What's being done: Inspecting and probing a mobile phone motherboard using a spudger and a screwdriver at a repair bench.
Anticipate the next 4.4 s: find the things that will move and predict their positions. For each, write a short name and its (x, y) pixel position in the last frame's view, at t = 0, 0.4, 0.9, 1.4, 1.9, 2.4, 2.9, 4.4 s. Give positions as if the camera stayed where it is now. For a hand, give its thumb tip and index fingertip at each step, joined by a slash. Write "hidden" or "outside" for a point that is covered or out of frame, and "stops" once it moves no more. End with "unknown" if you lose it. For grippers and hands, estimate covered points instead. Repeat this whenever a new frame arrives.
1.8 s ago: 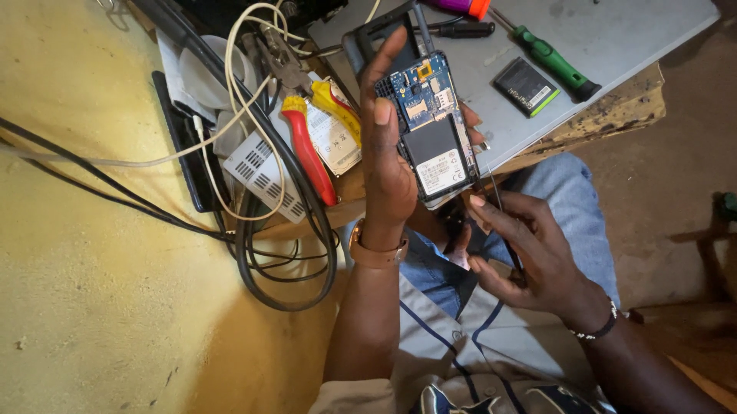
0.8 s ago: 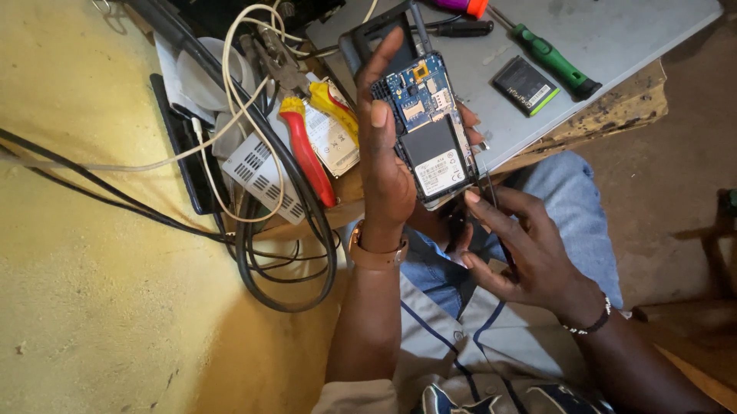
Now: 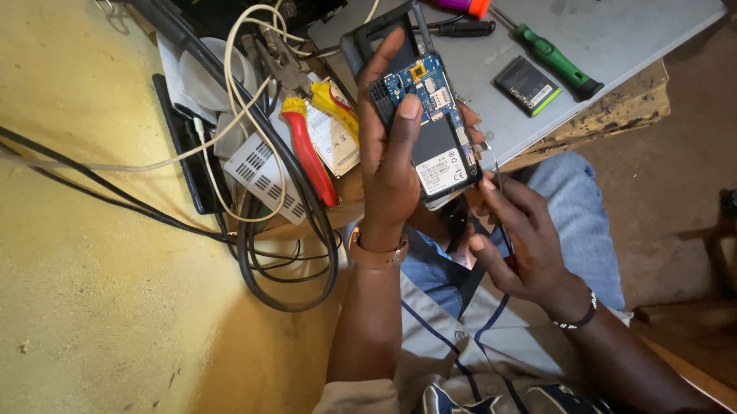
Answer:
opened phone with blue motherboard: (424, 129) (428, 135) (444, 142) (450, 139) (447, 141) (442, 144) (442, 148) (441, 151)
black tweezers: (502, 216) (531, 214) (588, 171) (567, 147) (551, 151) (548, 147) (529, 161) (533, 139)
left hand: (411, 103)/(404, 42) (408, 126)/(426, 47) (437, 133)/(446, 50) (455, 148)/(464, 61) (453, 152)/(462, 60) (445, 152)/(455, 61) (441, 149)/(451, 61) (436, 149)/(450, 65)
right hand: (478, 238)/(491, 186) (499, 246)/(515, 200) (536, 236)/(589, 114) (578, 225)/(555, 82) (581, 220)/(532, 91) (553, 217)/(538, 89) (544, 193)/(540, 154) (551, 150)/(528, 128)

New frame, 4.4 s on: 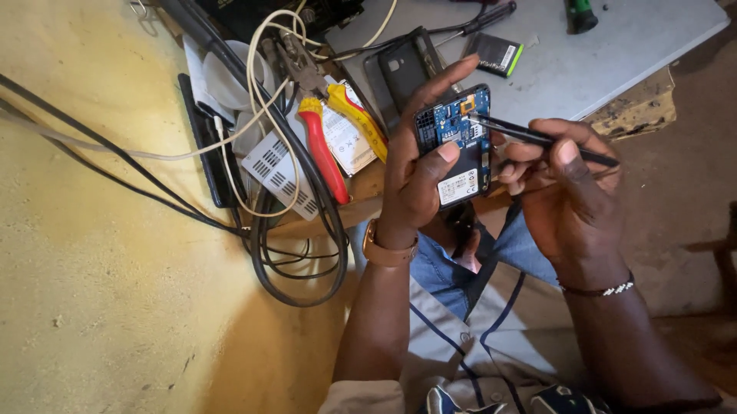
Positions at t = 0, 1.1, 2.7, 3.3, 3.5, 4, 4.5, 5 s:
black tweezers: (544, 138) (562, 136) hidden hidden (536, 119) (568, 135) (535, 147) (521, 134)
green-handled screwdriver: (578, 7) (578, 7) hidden (524, 88) (519, 87) (498, 112) stops
right hand: (561, 148)/(539, 128) (595, 128)/(553, 129) outside/(727, 2) (524, 90)/(523, 72) (516, 99)/(513, 72) (545, 106)/(553, 85) (476, 115)/(488, 74) (463, 106)/(472, 74)

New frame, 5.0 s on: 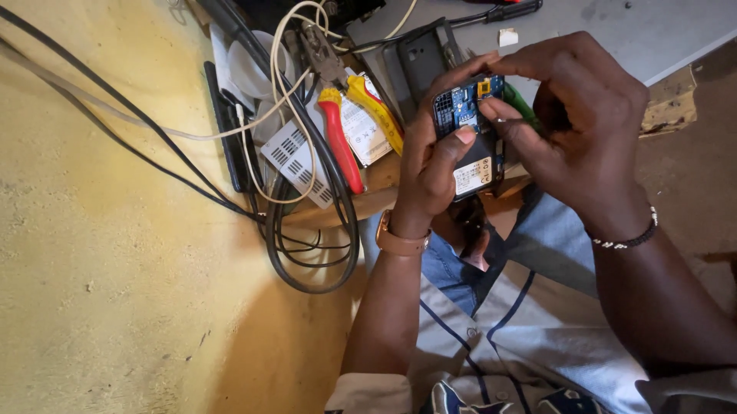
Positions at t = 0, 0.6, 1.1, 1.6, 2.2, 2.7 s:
black tweezers: (541, 127) (553, 132) (561, 136) (633, 126) (661, 85) (577, 25)
left hand: (472, 128)/(481, 61) (460, 126)/(482, 59) (419, 131)/(470, 51) (461, 115)/(463, 45) (469, 117)/(464, 46) (468, 120)/(470, 51)
right hand: (484, 97)/(495, 66) (519, 88)/(530, 72) (518, 154)/(528, 149) (619, 119)/(572, 126) (664, 66)/(645, 87) (561, 8)/(604, 8)

